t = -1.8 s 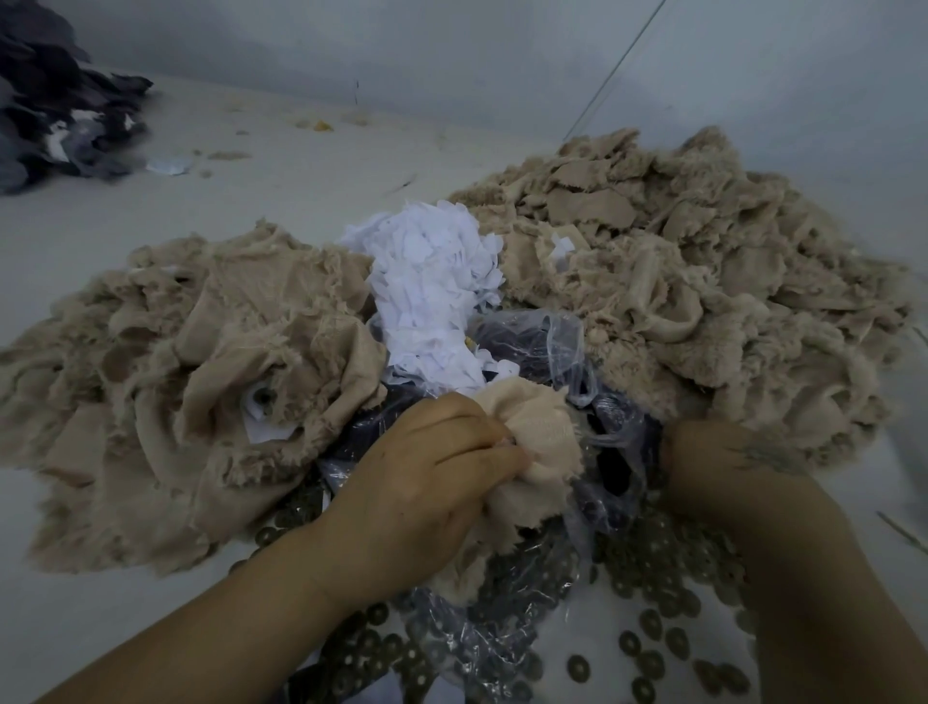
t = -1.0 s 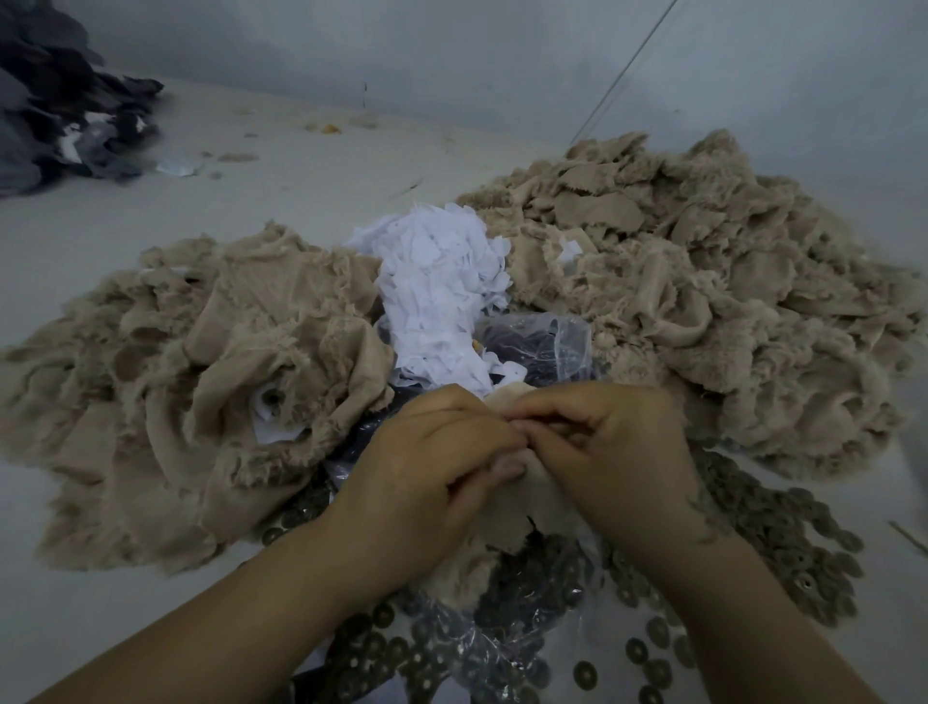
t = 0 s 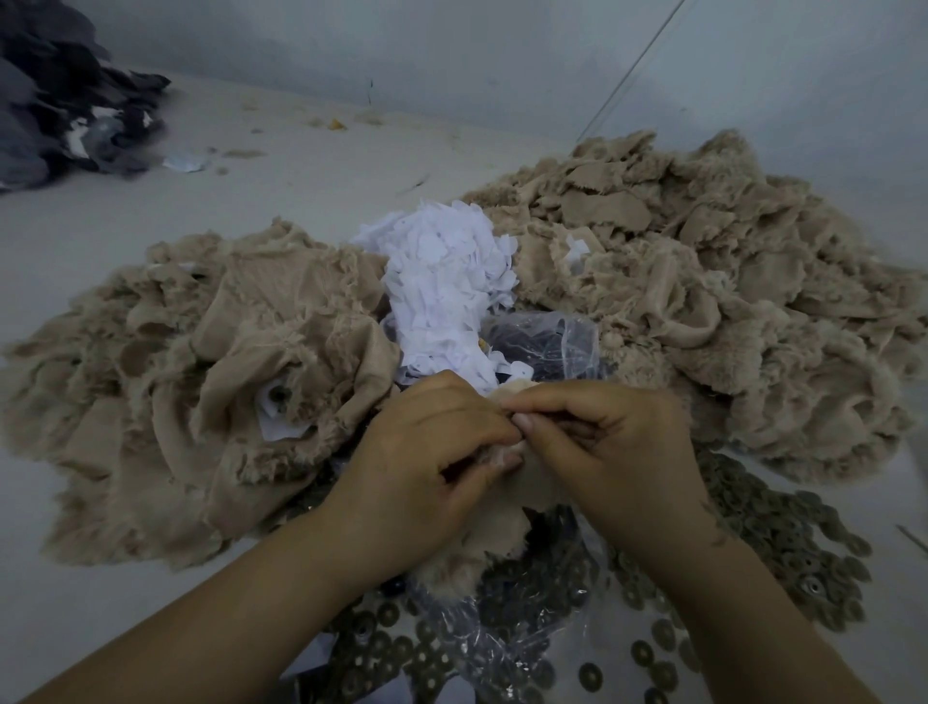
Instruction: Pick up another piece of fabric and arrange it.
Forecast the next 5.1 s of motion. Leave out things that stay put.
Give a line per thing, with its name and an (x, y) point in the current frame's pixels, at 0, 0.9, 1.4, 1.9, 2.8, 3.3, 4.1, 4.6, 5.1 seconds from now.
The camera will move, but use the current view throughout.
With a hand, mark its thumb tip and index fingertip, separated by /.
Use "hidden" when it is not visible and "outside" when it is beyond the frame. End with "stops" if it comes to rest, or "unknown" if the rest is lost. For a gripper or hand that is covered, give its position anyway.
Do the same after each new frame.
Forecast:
tan plush fabric piece: (496, 511) (480, 499) (499, 501) (511, 485) (530, 458) (524, 457) (499, 462) (472, 454) (475, 460)
olive plastic washer: hidden hidden hidden hidden (514, 453) (515, 459) (500, 460) (473, 419) (484, 434)
left hand: (514, 442)/(516, 433) (506, 427)/(502, 403) (508, 434)/(496, 430) (498, 416)/(488, 435) (525, 397)/(486, 435) (484, 388)/(487, 432) (484, 389)/(478, 429) (436, 371)/(443, 393) (445, 384)/(458, 404)
right hand: (519, 414)/(505, 395) (504, 428)/(499, 391) (519, 447)/(511, 418) (512, 426)/(511, 405) (526, 394)/(504, 387) (513, 398)/(473, 398) (500, 407)/(454, 402) (528, 489)/(548, 511) (549, 458)/(531, 453)

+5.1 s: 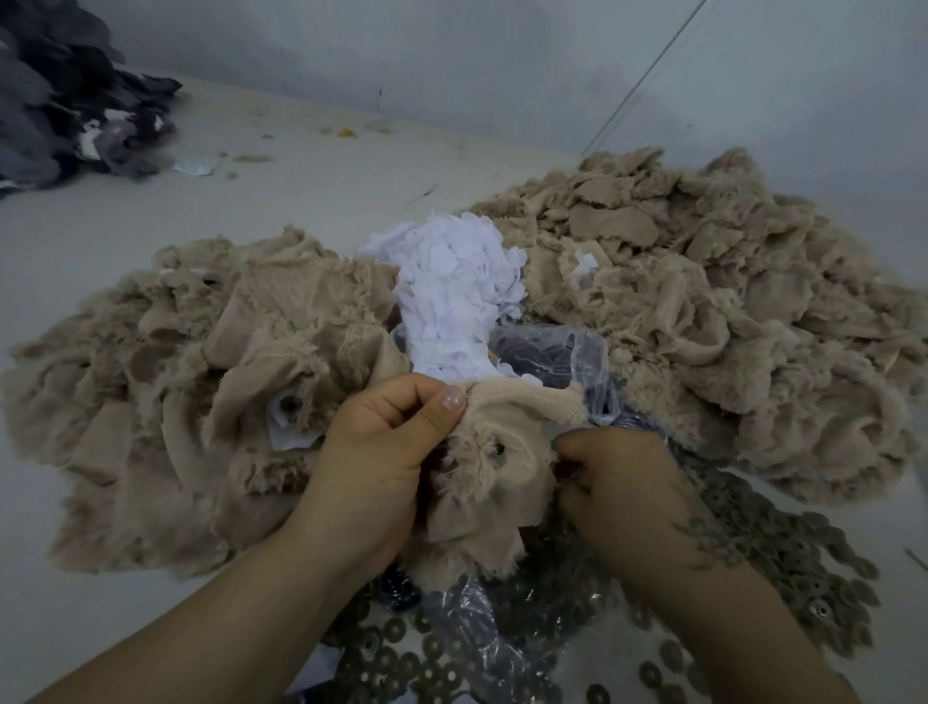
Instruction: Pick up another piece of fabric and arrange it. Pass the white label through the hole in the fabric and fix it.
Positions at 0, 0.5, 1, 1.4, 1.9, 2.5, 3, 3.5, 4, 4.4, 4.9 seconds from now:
tan plush fabric piece: (489, 476) (529, 482) (531, 483) (529, 477) (522, 495) (529, 495) (525, 497) (523, 493) (503, 512) (487, 504) (492, 506)
olive plastic washer: (497, 450) (522, 486) (518, 494) (509, 487) (535, 504) (536, 502) (537, 500) (520, 494) (519, 489) (528, 506) (533, 511)
left hand: (460, 399)/(472, 419) (507, 425)/(506, 441) (517, 438)/(511, 452) (515, 433)/(502, 451) (510, 440)/(511, 455) (527, 440)/(517, 456) (519, 437)/(513, 447) (494, 430)/(529, 424) (510, 442)/(514, 431) (486, 366)/(505, 359) (540, 375)/(535, 385)
right hand: (558, 473)/(540, 467) (553, 417)/(513, 422) (546, 445)/(526, 437) (565, 381)/(505, 417) (528, 428)/(524, 423) (531, 423)/(532, 432) (533, 422)/(525, 430) (533, 422)/(588, 346) (528, 443)/(511, 417) (515, 449)/(512, 406) (515, 451)/(530, 402)

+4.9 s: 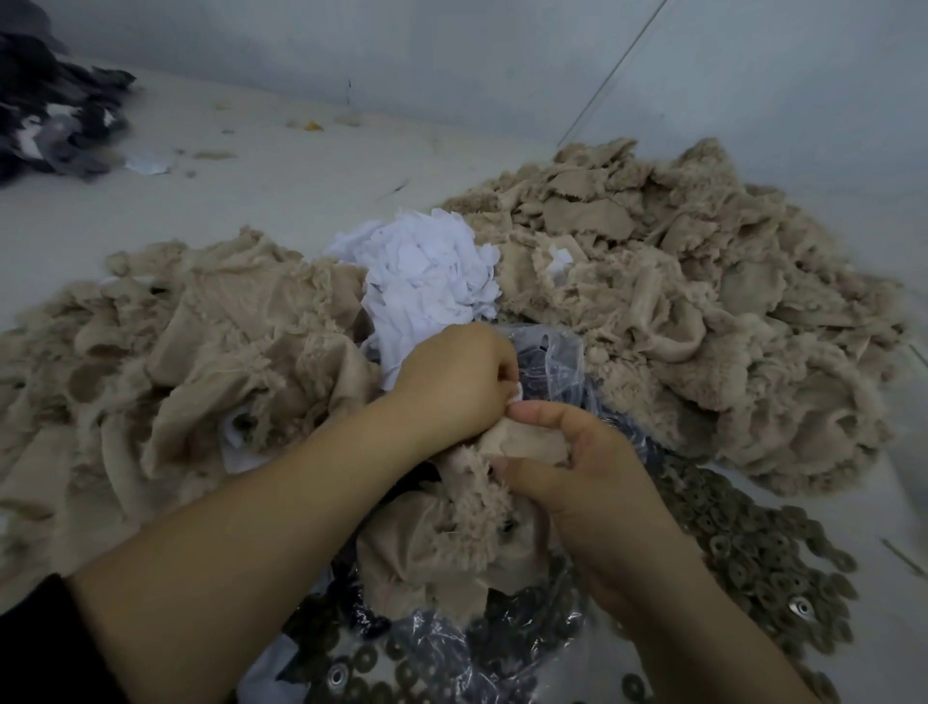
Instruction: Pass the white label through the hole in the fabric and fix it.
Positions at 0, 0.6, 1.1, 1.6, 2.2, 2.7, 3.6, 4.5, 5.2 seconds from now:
tan plush fabric piece: (464, 523) (458, 522) (457, 519) (460, 514) (453, 527) (459, 523) (466, 526) (487, 541) (447, 544)
white label strip: hidden hidden (513, 386) (527, 398) (506, 425) (476, 395) (468, 399) (499, 428) (496, 459)
left hand: (514, 378)/(510, 388) (508, 389)/(514, 404) (504, 379)/(517, 357) (539, 384)/(531, 389) (480, 418)/(517, 408) (434, 387)/(445, 393) (404, 367)/(437, 358) (479, 420)/(505, 383) (501, 436)/(491, 439)
right hand: (487, 463)/(503, 409) (492, 446)/(498, 380) (494, 446)/(500, 433) (504, 440)/(543, 365) (508, 436)/(505, 436) (512, 442)/(506, 423) (513, 434)/(509, 424) (498, 441)/(501, 427) (474, 457)/(479, 464)

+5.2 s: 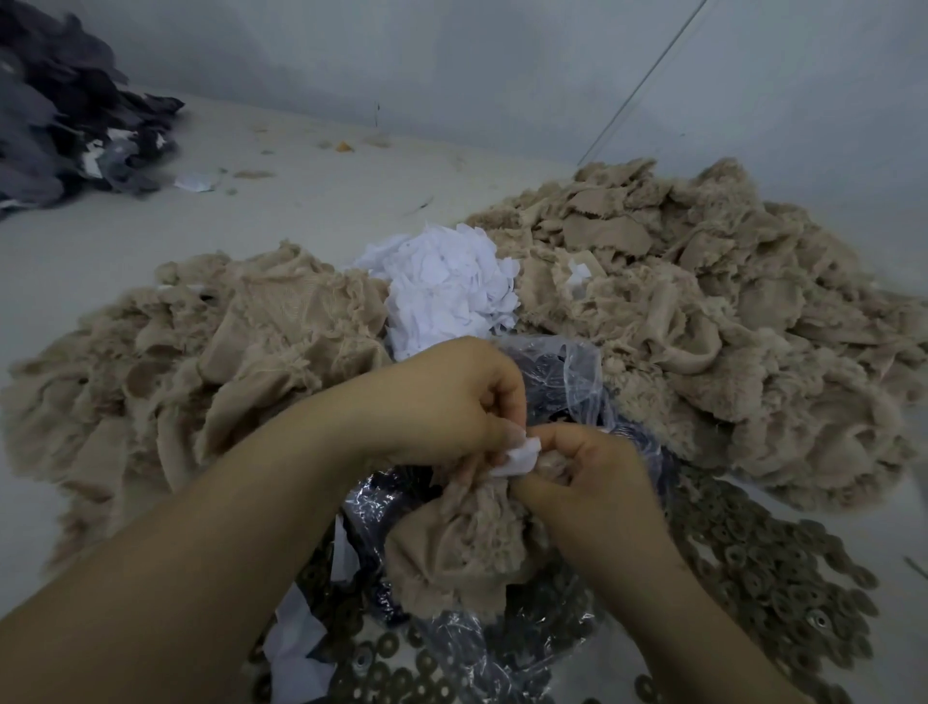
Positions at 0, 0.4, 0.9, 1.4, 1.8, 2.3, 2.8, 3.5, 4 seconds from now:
tan plush fabric piece: (467, 537) (455, 558) (461, 543) (457, 538) (456, 548) (456, 543) (461, 538) (467, 526) (547, 523)
white label strip: (515, 459) (542, 550) (553, 527) (509, 524) (513, 525) (513, 525) (529, 542) (525, 531) (526, 545)
left hand: (520, 437)/(511, 439) (543, 510)/(574, 541) (537, 488)/(515, 482) (524, 459)/(509, 460) (516, 456)/(507, 470) (524, 454)/(513, 465) (509, 452)/(497, 454) (496, 436)/(497, 433) (505, 453)/(531, 442)
right hand: (494, 457)/(499, 463) (500, 468)/(512, 461) (501, 457)/(505, 443) (508, 452)/(512, 428) (516, 453)/(511, 430) (516, 448)/(515, 432) (513, 451)/(507, 457) (519, 428)/(518, 436) (525, 444)/(533, 444)

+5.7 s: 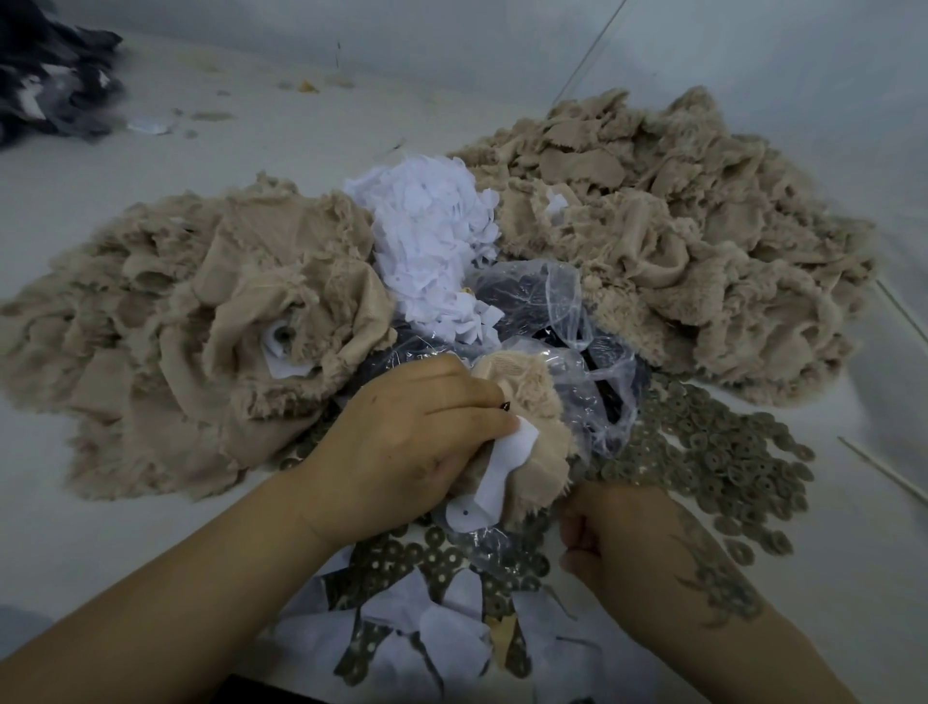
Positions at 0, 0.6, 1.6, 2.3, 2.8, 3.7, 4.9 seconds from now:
tan plush fabric piece: (528, 435) (526, 460) (507, 443) (507, 442) (476, 392) (489, 400) (512, 408)
white label strip: (494, 473) (496, 464) (499, 450) (500, 451) (512, 381) (553, 362) (521, 363)
black plastic safety eye: (505, 406) (506, 395) hidden (505, 372) hidden hidden hidden
left hand: (490, 407)/(508, 403) (494, 400)/(508, 397) (484, 377)/(493, 360) (486, 371)/(492, 366) (471, 325)/(470, 324) (461, 344)/(454, 395) (482, 368)/(482, 382)
right hand: (551, 533)/(559, 533) (514, 367)/(507, 359) (513, 381)/(513, 344) (512, 379)/(509, 370) (506, 361)/(521, 407) (561, 338)/(507, 336) (512, 363)/(475, 380)

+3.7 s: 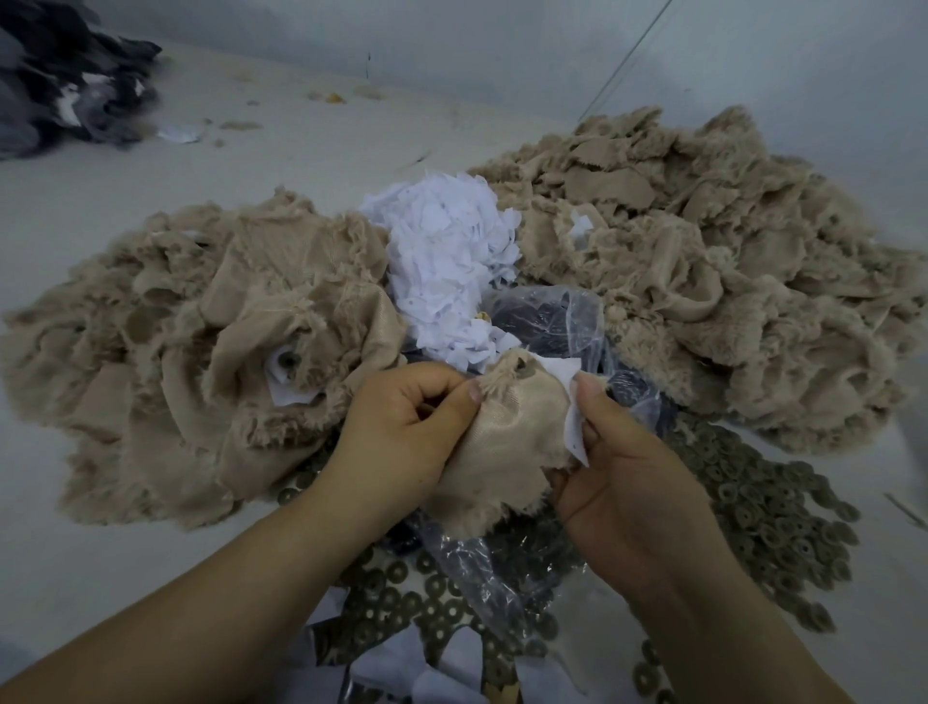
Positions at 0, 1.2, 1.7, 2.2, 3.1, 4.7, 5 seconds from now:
tan plush fabric piece: (500, 443) (524, 454) (533, 469) (532, 473) (539, 486) (489, 470) (507, 473)
white label strip: (571, 404) (536, 404) (527, 404) (561, 387) (566, 398) (513, 400) (516, 404)
left hand: (473, 380)/(462, 437) (494, 408)/(493, 424) (494, 406)/(483, 425) (510, 412)/(503, 433) (535, 405)/(516, 443) (482, 420)/(471, 427) (490, 427)/(479, 429)
right hand: (581, 380)/(523, 371) (527, 404)/(486, 419) (527, 412)/(490, 409) (535, 404)/(473, 422) (522, 424)/(488, 418) (537, 460)/(522, 455) (525, 442)/(511, 431)

